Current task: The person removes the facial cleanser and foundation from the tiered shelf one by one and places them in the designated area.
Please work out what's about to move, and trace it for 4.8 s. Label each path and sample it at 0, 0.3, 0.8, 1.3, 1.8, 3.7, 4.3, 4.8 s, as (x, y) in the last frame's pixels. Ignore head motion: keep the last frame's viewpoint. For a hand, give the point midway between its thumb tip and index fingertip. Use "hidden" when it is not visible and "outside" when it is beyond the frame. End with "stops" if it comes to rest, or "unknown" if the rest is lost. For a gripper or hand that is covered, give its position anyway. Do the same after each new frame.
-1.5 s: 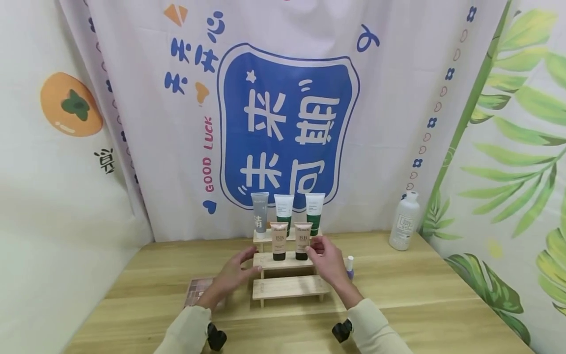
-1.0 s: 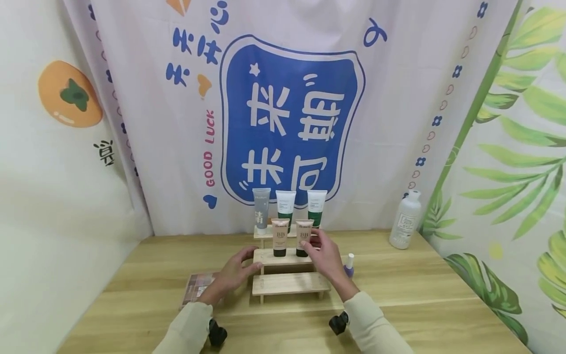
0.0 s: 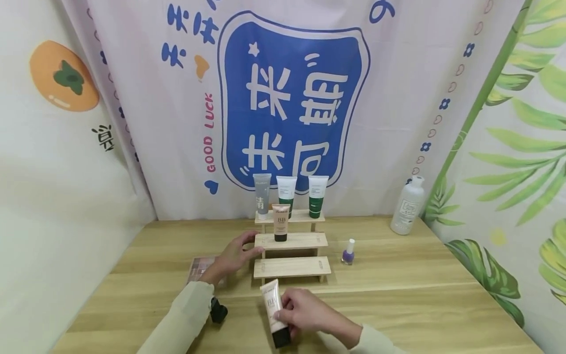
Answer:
beige BB cream tube with black cap: (275, 313) (270, 325) (260, 328) stops
beige BB cream tube with black cap: (280, 223) (280, 223) (280, 223) (280, 223) (284, 223) (283, 321) stops
right hand: (269, 314) (263, 329) (258, 312) (279, 221) (276, 225) unknown

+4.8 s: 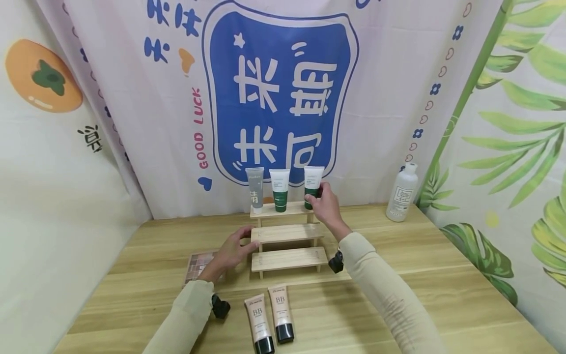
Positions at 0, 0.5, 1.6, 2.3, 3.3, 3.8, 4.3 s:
white and green cleanser tube: (312, 187) (316, 196) (303, 306) stops
white and green cleanser tube: (279, 190) (279, 190) (279, 190) (279, 190) (280, 190) (281, 190) (300, 218)
right hand: (304, 190) (304, 202) (294, 308) (295, 308) (272, 192) (271, 192) (287, 225)

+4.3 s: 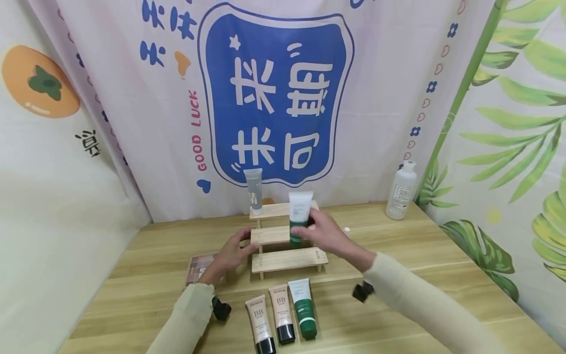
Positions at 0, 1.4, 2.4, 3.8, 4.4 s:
white and green cleanser tube: (299, 218) (324, 303) stops
grey cleanser tube with white cap: (255, 189) (255, 189) (255, 189) (353, 301) (345, 300)
right hand: (286, 226) (314, 302) (248, 190) (339, 297) (332, 299)

